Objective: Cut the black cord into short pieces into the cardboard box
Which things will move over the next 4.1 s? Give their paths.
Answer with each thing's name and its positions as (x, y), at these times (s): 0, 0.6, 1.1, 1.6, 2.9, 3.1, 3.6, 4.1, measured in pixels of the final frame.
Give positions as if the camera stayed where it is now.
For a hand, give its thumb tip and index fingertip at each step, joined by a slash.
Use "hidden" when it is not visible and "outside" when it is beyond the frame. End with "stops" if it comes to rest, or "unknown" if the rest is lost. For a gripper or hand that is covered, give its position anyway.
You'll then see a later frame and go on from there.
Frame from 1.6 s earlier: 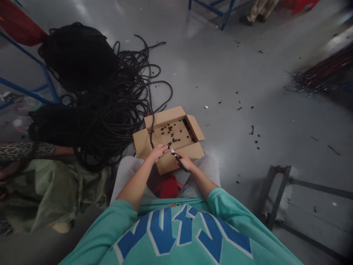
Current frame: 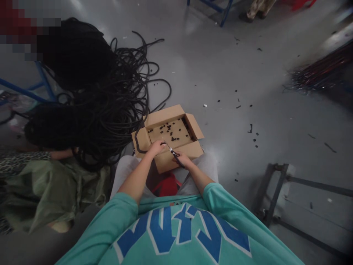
black cord: (137, 141) (145, 136) (149, 136) (148, 135) (144, 138) (142, 138) (141, 139) hidden

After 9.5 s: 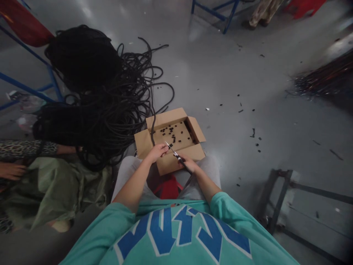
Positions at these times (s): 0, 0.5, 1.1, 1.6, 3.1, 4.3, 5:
black-handled scissors: (176, 155) (176, 155) (175, 155) (175, 156) (191, 152) (199, 156) (184, 149)
black cord: (152, 137) (151, 138) (149, 138) (148, 135) (160, 169) (148, 163) (129, 185)
left hand: (170, 148)/(168, 151) (169, 147)/(167, 152) (169, 150)/(167, 149) (168, 149)/(166, 151) (153, 172)/(152, 171) (104, 173)/(104, 171) (178, 166)/(177, 163)
right hand: (179, 165)/(174, 155) (177, 165)/(173, 156) (176, 166)/(172, 155) (176, 165)/(171, 155) (184, 162)/(186, 154) (197, 153)/(195, 152) (176, 158)/(178, 149)

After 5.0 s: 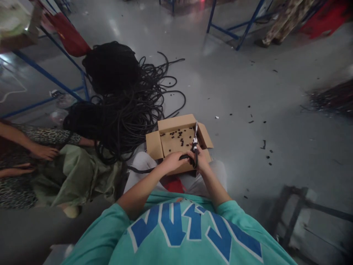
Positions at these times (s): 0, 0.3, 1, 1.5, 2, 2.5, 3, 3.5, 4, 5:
black-handled scissors: (195, 145) (199, 152) (190, 168) (189, 165) (188, 160) (187, 158) (186, 155) stops
black cord: (145, 171) (140, 173) (139, 171) (139, 170) (138, 169) (139, 169) (139, 167) (140, 163) stops
left hand: (188, 160)/(187, 158) (180, 150)/(181, 149) (180, 149)/(179, 147) (180, 151)/(180, 151) (182, 148)/(179, 152) (181, 149)/(179, 148) (179, 148)/(178, 151) (178, 146)/(175, 150) (174, 146)/(174, 144) (180, 148)/(178, 150)
right hand: (188, 151)/(190, 145) (196, 155)/(193, 153) (190, 178)/(185, 162) (189, 175)/(184, 159) (188, 170)/(184, 156) (187, 168)/(182, 157) (188, 164)/(182, 153) (186, 163)/(182, 153) (188, 165)/(183, 155) (187, 167)/(181, 155)

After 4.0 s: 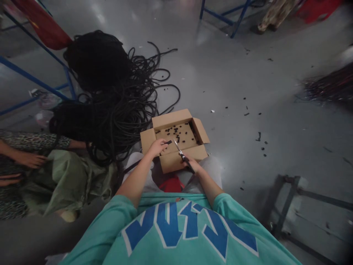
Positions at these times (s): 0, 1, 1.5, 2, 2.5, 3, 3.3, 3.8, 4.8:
black cord: (132, 166) (133, 168) (135, 166) (135, 165) (135, 164) (134, 165) (134, 165) (135, 164) (136, 158)
left hand: (168, 146)/(168, 143) (173, 148)/(172, 150) (173, 149)/(171, 149) (174, 150)/(174, 153) (172, 145)/(173, 145) (170, 147)/(169, 145) (173, 148)/(172, 148) (172, 148)/(173, 148) (172, 149)/(171, 153)

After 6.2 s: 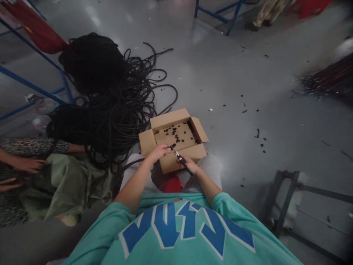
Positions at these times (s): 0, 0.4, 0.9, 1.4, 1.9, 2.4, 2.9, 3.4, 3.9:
left hand: (172, 149)/(171, 152) (172, 148)/(171, 151) (170, 149)/(172, 147) (167, 145)/(169, 143) (171, 147)/(170, 149) (172, 149)/(171, 147) (170, 147)/(172, 147) (172, 146)/(169, 151) (170, 148)/(171, 147)

